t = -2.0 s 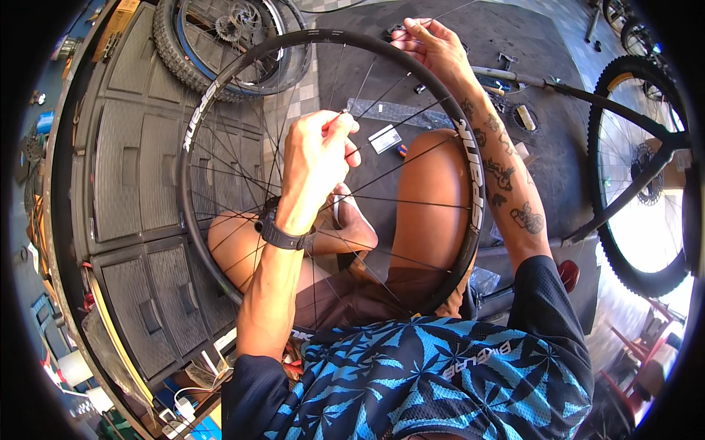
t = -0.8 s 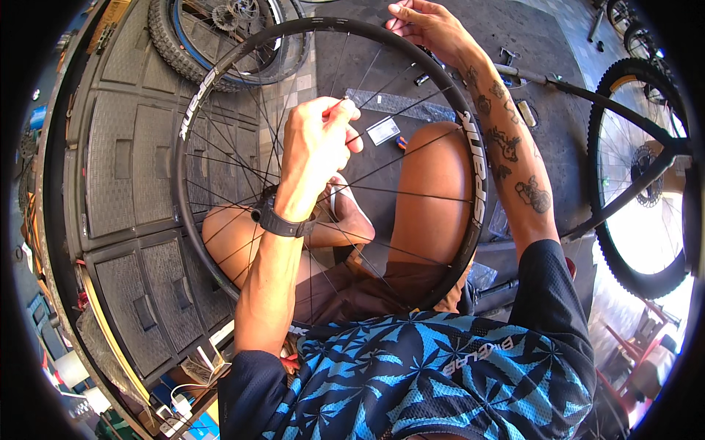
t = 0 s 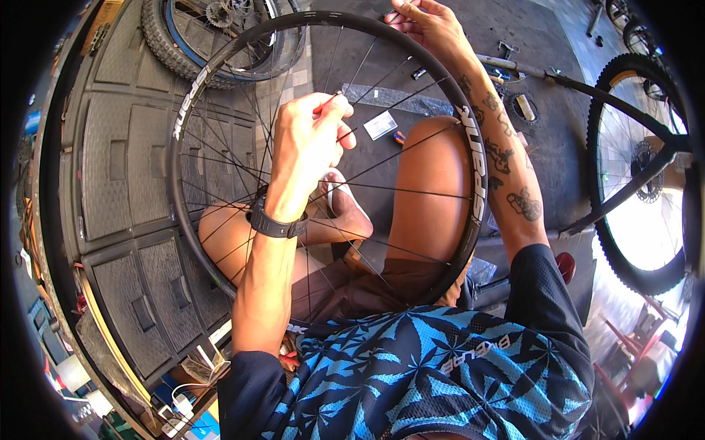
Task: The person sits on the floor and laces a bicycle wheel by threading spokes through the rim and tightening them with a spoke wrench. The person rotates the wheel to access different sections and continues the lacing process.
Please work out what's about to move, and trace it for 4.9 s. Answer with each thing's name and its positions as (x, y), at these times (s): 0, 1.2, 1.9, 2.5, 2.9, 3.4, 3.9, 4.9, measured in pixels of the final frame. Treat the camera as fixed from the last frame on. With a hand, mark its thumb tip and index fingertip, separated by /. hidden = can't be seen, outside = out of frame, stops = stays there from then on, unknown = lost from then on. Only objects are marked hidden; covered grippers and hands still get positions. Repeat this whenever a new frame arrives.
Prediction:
black spoked bicycle wheel without tire: (324, 174) (327, 166) (335, 162) stops
red spoke wrench: hidden (358, 42) (355, 29) (358, 31) (370, 38) (372, 50) (374, 48) (369, 46)
right hand: outside/(399, 10) (392, 1)/(396, 11) (387, 5)/(400, 17) stops

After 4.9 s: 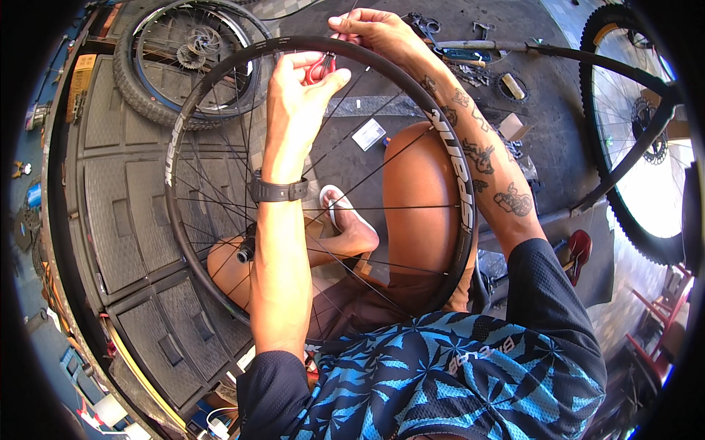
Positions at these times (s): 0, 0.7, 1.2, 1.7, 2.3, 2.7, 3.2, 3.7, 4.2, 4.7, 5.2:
black spoked bicycle wheel without tire: (319, 191) (319, 192) (307, 188) (243, 253) (252, 228) (300, 193) (313, 188) (310, 191) stops
red spoke wrench: (322, 68) (327, 72) (319, 55) (283, 96) (236, 163) (296, 140) (292, 121) (295, 138) (290, 150) (294, 148) (296, 144)
loose black spoke: (351, 10) (348, 13) outside (282, 17) (152, 127) (256, 67) (266, 64) (259, 76) (262, 80) (268, 78) (271, 53)
left hand: (345, 66)/(324, 57) (321, 59)/(330, 73) (332, 49)/(319, 45) (164, 189)/(196, 145) (211, 145)/(240, 139) (283, 139)/(302, 126) (285, 130)/(299, 106) (300, 148)/(294, 122) (296, 157)/(282, 132) (295, 146)/(284, 133) (302, 152)/(297, 138)
right hand: (331, 23)/(341, 33) (341, 13)/(339, 20) outside (75, 165)/(99, 133) (155, 136)/(160, 125) (257, 86)/(264, 81) (255, 74)/(274, 54) (246, 90)/(271, 65) (252, 91)/(275, 71) (255, 88)/(274, 66) (269, 76)/(279, 35)

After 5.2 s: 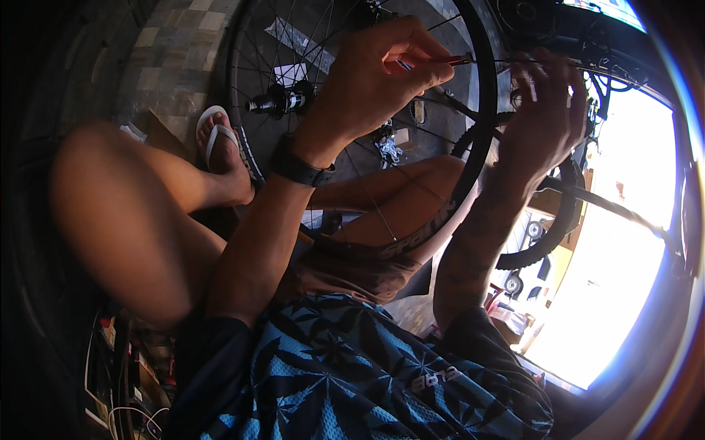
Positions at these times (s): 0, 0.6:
right hand: (549, 66)/(556, 58) (655, 103)/(656, 90)

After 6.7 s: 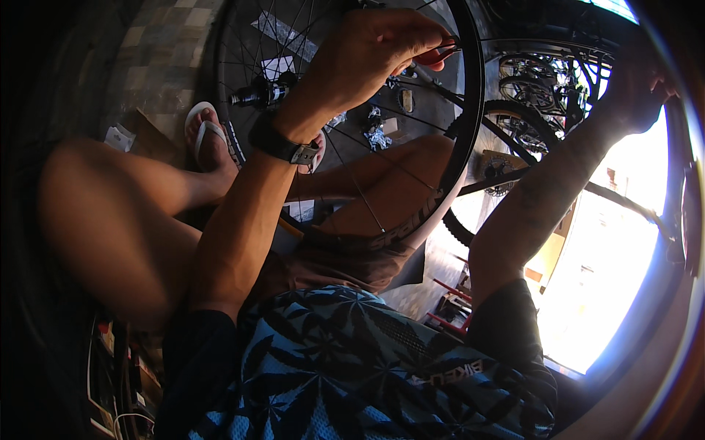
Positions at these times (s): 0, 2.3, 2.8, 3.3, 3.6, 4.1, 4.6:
black spoked bicycle wheel without tire: (345, 95) (357, 100) (365, 87) (368, 84) (373, 84) (372, 85) (355, 78)
red spoke wrench: (438, 49) (357, 40) (423, 56) (414, 59) (410, 54) (413, 59) (424, 59)
loose black spoke: (556, 42) (591, 47) (538, 36) (498, 34) (516, 35) (509, 35) (555, 56)
left hand: (439, 37)/(447, 48) (371, 14)/(372, 17) (429, 38)/(436, 44) (422, 36)/(431, 45) (412, 35)/(422, 41) (417, 38)/(429, 44) (423, 43)/(436, 50)

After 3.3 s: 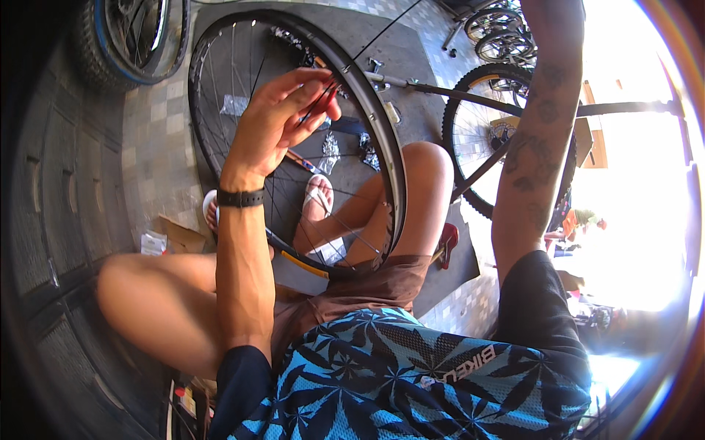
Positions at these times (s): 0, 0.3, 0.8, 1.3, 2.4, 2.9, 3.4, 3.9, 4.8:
black spoked bicycle wheel without tire: (297, 143) (299, 142) (298, 144) (287, 143) (283, 149) (282, 150) (279, 150) (280, 153) (282, 155)
red spoke wrench: (323, 101) (316, 100) (320, 103) (329, 98) (317, 89) stops
loose black spoke: (390, 25) (389, 21) (389, 24) (464, 4) hidden (416, 46) (416, 45) (419, 45) (433, 54)
left hand: (314, 81)/(333, 78) (305, 87)/(323, 81) (309, 87)/(329, 80) (317, 87)/(337, 81) (322, 98)/(331, 73) (322, 99)/(332, 73) (342, 97)/(320, 70) (316, 77)/(317, 63) (334, 81)/(313, 68)

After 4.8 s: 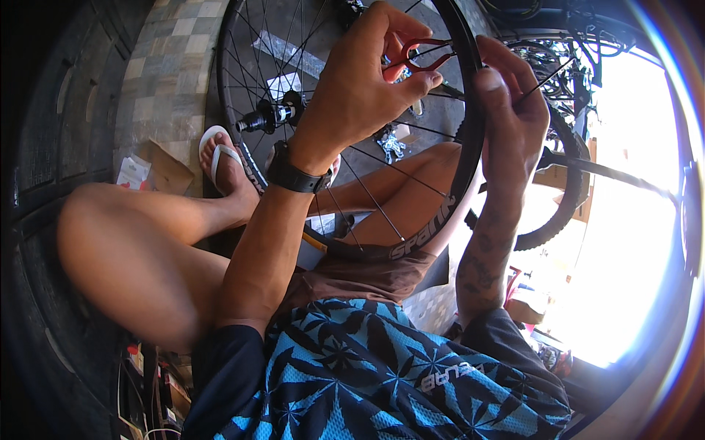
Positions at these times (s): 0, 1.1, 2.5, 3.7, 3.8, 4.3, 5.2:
black spoked bicycle wheel without tire: (348, 106) (380, 86) (367, 107) (371, 112) (371, 111) (364, 103) (456, 100)
red spoke wrench: (424, 55) (485, 11) (428, 44) (433, 51) (429, 48) (412, 53) (557, 112)
left hand: (445, 55)/(425, 32) (373, 76)/(378, 78) (370, 71)/(361, 70) (368, 75)/(367, 77) (368, 76)/(364, 78) (365, 70)/(358, 73) (476, 27)/(439, 35)
right hand: (481, 65)/(482, 46) (486, 9)/(472, 21) (438, 57)/(429, 28) (464, 61)/(417, 36) (453, 58)/(418, 37) (412, 66)/(414, 59) (549, 127)/(553, 107)

